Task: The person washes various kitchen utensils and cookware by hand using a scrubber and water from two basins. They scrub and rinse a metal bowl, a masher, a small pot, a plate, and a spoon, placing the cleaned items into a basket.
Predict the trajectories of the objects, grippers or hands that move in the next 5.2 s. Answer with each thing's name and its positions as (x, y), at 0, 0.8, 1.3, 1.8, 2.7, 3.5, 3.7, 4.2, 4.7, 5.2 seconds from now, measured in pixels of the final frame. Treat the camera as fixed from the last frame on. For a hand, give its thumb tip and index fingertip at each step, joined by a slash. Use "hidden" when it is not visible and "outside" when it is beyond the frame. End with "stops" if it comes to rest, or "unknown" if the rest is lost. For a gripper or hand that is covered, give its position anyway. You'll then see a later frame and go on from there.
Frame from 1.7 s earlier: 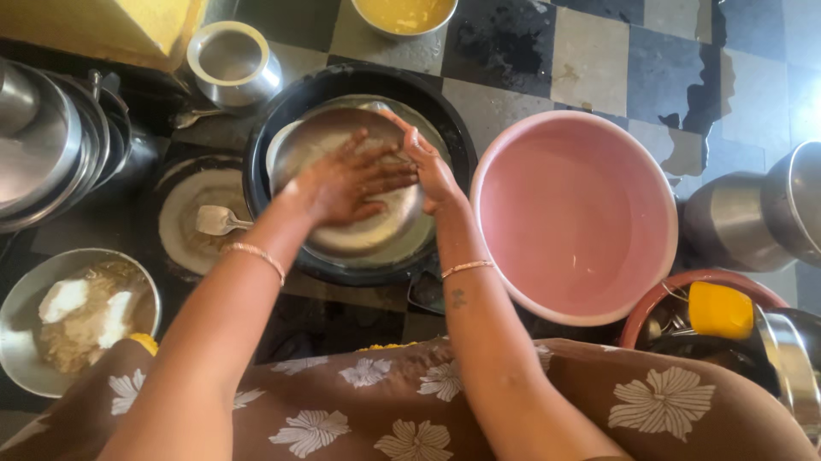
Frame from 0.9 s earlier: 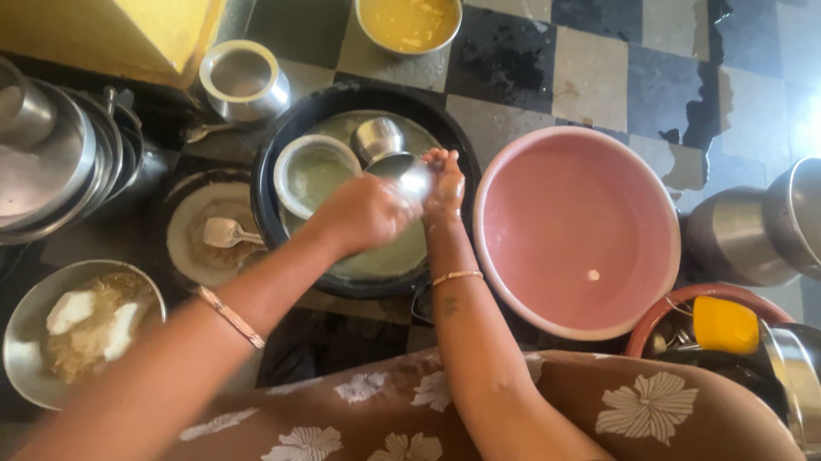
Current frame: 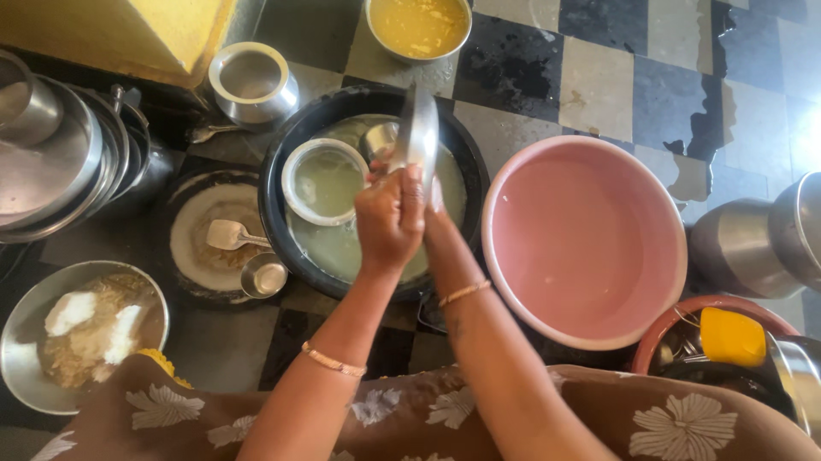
plain shallow steel dish: (416, 141) (384, 165) (394, 181) (389, 159) (793, 249) outside (711, 270) (548, 248) (554, 224) (546, 238)
left hand: (405, 171)/(416, 203) (318, 154)/(336, 168) (313, 172)/(339, 172) (319, 183)/(342, 169) (361, 191)/(371, 188) (341, 222)/(351, 224) (349, 232)/(357, 233) (342, 256)/(340, 254) (383, 270)/(385, 273) (364, 272)/(374, 255)
right hand: (413, 151)/(384, 155) (558, 241)/(533, 235) (480, 133)/(458, 149) (429, 148)/(453, 155) outside outside (714, 307)/(725, 300) (524, 287)/(519, 286) (504, 279)/(507, 255) (522, 303)/(510, 276)

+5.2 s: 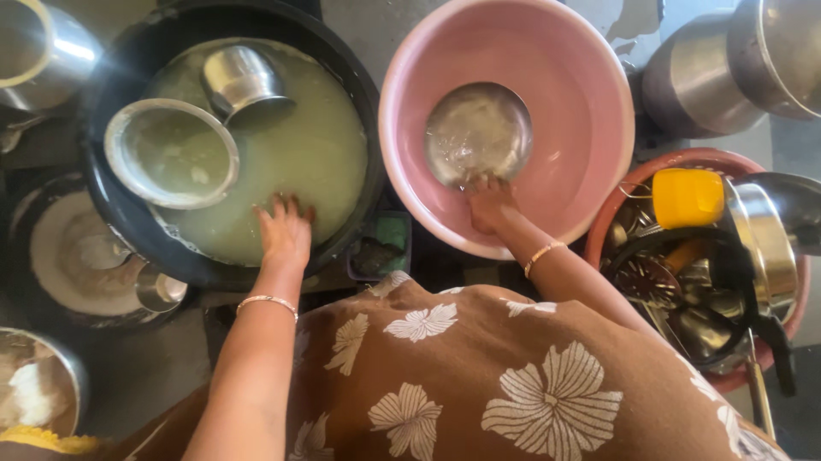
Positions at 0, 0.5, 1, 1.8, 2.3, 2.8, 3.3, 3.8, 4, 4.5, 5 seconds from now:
ribbed steel plate: hidden hidden (295, 208) (291, 151) (295, 157) (294, 168) (301, 159) (294, 167) (299, 159) (265, 159) (260, 135)
left hand: (301, 228)/(308, 206) (275, 213)/(247, 214) (273, 228)/(263, 234) (256, 164)/(235, 169) (260, 167)/(250, 163) (258, 156)/(245, 167) (270, 199)/(268, 204) (266, 211)/(261, 221) (254, 201)/(253, 205) (201, 184)/(189, 175) (190, 174)/(199, 156)
right hand: (478, 207)/(461, 181) (473, 218)/(461, 179) (471, 207)/(465, 175) (374, 83)/(345, 96) (518, 124)/(509, 128) (458, 77)/(432, 77) (462, 109)/(441, 121) (417, 118)/(394, 136) (444, 127)/(426, 135) (441, 84)/(451, 109) (246, 146)/(236, 96)

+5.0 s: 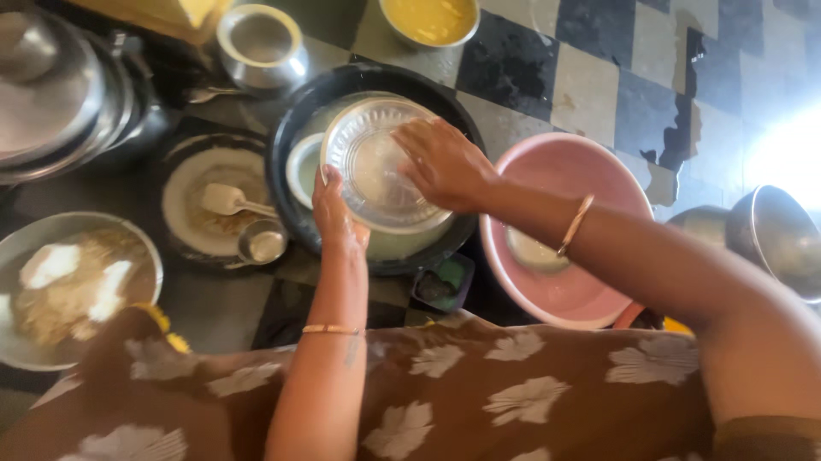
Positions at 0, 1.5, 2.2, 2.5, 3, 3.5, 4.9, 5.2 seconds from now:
ribbed steel plate: (387, 164) (389, 139) (381, 121) (379, 122) (378, 127) (393, 128) (391, 153) (372, 134)
left hand: (330, 169)/(330, 161) (315, 128)/(340, 129) (324, 145)/(356, 142) (313, 139)/(337, 140) (315, 141)/(350, 135) (342, 144)/(371, 139) (323, 166)/(344, 153) (338, 151)/(321, 136)
right hand: (401, 164)/(402, 131) (431, 195)/(395, 171) (376, 195)/(351, 171) (411, 191)/(382, 170) (410, 196)/(373, 176) (393, 199)/(372, 176) (349, 153)/(375, 101) (441, 128)/(446, 117)

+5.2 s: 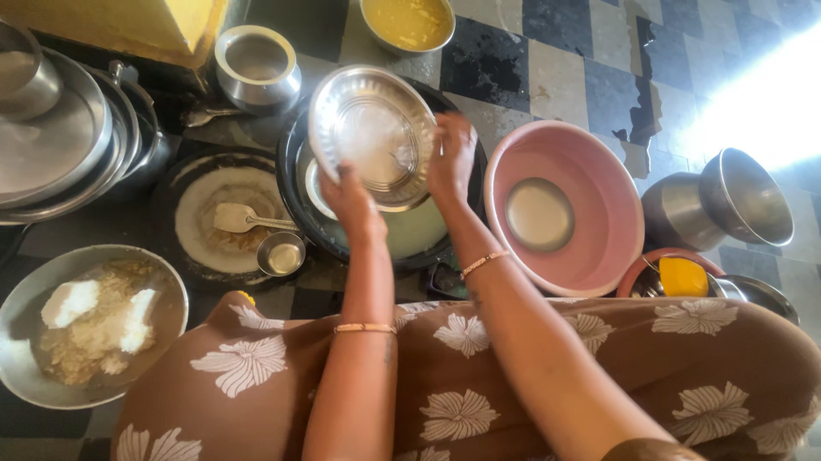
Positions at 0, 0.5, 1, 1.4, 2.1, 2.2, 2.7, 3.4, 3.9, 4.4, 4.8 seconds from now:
ribbed steel plate: (375, 138) (416, 148) (430, 176) (421, 173) (436, 87) (434, 106) (423, 165) (439, 133) (449, 161) (450, 185) (441, 177)
left hand: (345, 158)/(325, 145) (376, 176)/(382, 122) (386, 179)/(397, 163) (392, 168)/(401, 149) (387, 155)/(396, 156) (380, 148)/(379, 149) (385, 159)/(392, 148) (383, 173)/(383, 165) (387, 200)/(397, 169) (402, 195)/(410, 188) (398, 185)/(406, 167)
right hand: (440, 126)/(441, 116) (435, 140)/(428, 135) (395, 135)/(399, 153) (422, 160)/(404, 149) (484, 92)/(479, 90) (474, 108)/(472, 102) (418, 164)/(397, 149) (511, 143)/(483, 145) (539, 255)/(521, 250) (419, 169)/(416, 189) (422, 198)/(415, 166)

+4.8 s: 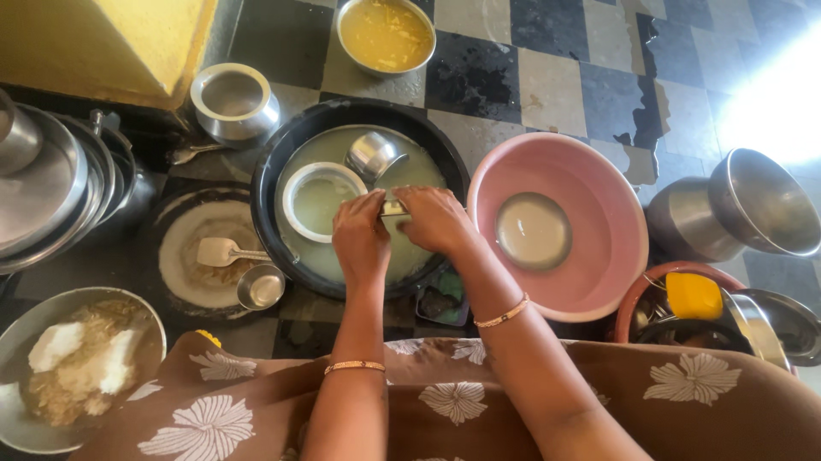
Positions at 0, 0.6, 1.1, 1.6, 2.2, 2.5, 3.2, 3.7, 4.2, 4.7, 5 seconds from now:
ribbed steel plate: (395, 210) (392, 210) (372, 148) (548, 220) (519, 204) stops
red-handled peeler: hidden hidden hidden hidden hidden hidden (381, 315) (361, 255) (363, 218) (367, 248) (373, 262)
small steel spoon: hidden hidden hidden hidden hidden hidden hidden (384, 204) (397, 183) (405, 192) (399, 200)
left hand: (377, 211)/(383, 192) (370, 212)/(367, 195) (365, 208)/(384, 212) (359, 237)/(364, 237) (371, 265)/(342, 252) (367, 272)/(352, 261) (361, 276)/(344, 260) (347, 219)/(350, 212) (354, 204)/(355, 181) (347, 184)/(368, 203) (333, 178)/(369, 216)
right hand: (401, 223)/(394, 190) (426, 201)/(398, 185) (419, 158)/(417, 153) (566, 222)/(557, 223) (414, 203)/(425, 191) (392, 241)/(402, 209) (395, 272)/(394, 272) (393, 209)/(388, 209) (394, 202)/(385, 182) (405, 180)/(401, 202) (397, 192)/(399, 217)

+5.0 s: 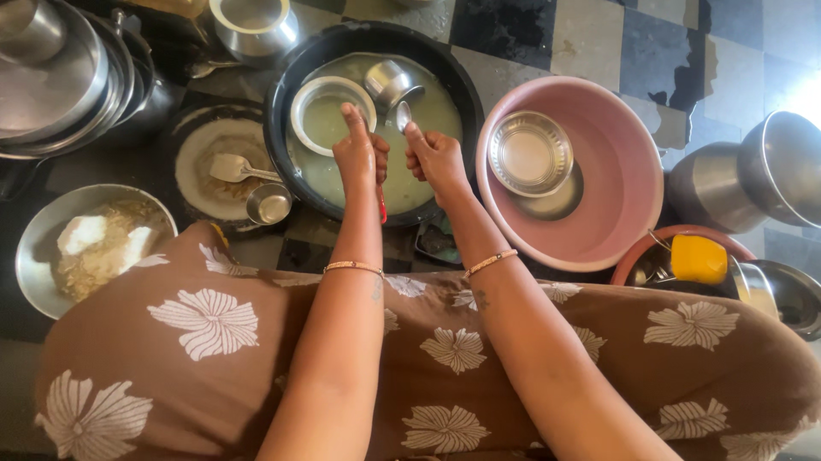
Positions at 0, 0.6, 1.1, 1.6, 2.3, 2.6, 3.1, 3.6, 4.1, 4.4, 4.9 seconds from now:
ribbed steel plate: (529, 154) (529, 154) (529, 154) (529, 154) (529, 154) (529, 154) (529, 154) (529, 154) (540, 150) (534, 160) (556, 192)
red-handled peeler: (378, 192) (370, 141) (383, 194) (403, 192) (377, 160) (436, 139) (522, 169) (522, 169) (522, 169) (522, 169) hidden
small steel spoon: (410, 133) (399, 174) (389, 187) (412, 183) (382, 151) (429, 128) (539, 177) (539, 177) (539, 177) (539, 177) hidden
left hand: (345, 103)/(379, 147) (381, 120)/(377, 130) (384, 164)/(381, 160) (398, 148)/(408, 162) (344, 127)/(358, 125) (324, 130)/(337, 121) (460, 175)/(466, 173) (491, 185)/(475, 178) (487, 184)/(476, 177) (481, 199)/(474, 181) (511, 214)/(498, 200)
right hand: (408, 125)/(409, 152) (391, 163)/(378, 151) (518, 192)/(513, 199) (461, 136)/(444, 152) (384, 174)/(394, 196) (447, 161)/(439, 171) (563, 123)/(557, 121) (559, 201)/(570, 192) (549, 240)/(556, 240) (576, 218)/(599, 212) (545, 244)/(549, 223)

